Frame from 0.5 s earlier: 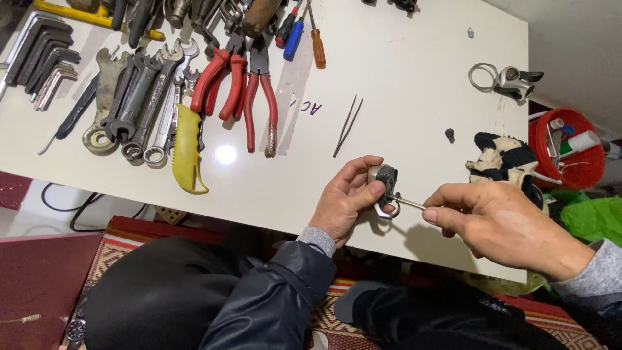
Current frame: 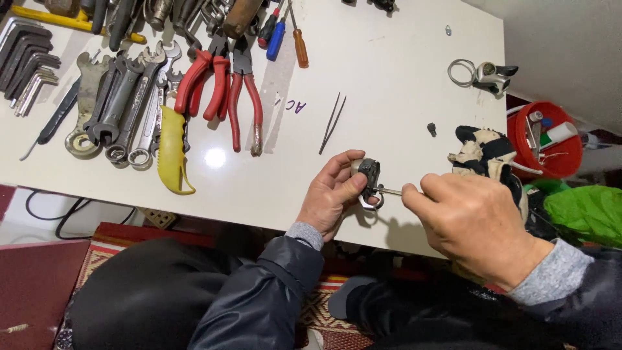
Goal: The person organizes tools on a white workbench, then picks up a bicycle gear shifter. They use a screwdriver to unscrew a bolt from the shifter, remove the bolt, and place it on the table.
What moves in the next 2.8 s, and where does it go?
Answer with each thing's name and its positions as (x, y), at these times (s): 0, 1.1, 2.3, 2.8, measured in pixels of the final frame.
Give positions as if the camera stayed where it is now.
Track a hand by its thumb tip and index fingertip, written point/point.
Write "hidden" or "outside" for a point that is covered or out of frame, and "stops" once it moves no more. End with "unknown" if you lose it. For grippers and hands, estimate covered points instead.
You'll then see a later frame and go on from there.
right hand: (423, 200)/(412, 197) (406, 199)/(406, 206) (415, 196)/(409, 190) (416, 194)/(404, 189)

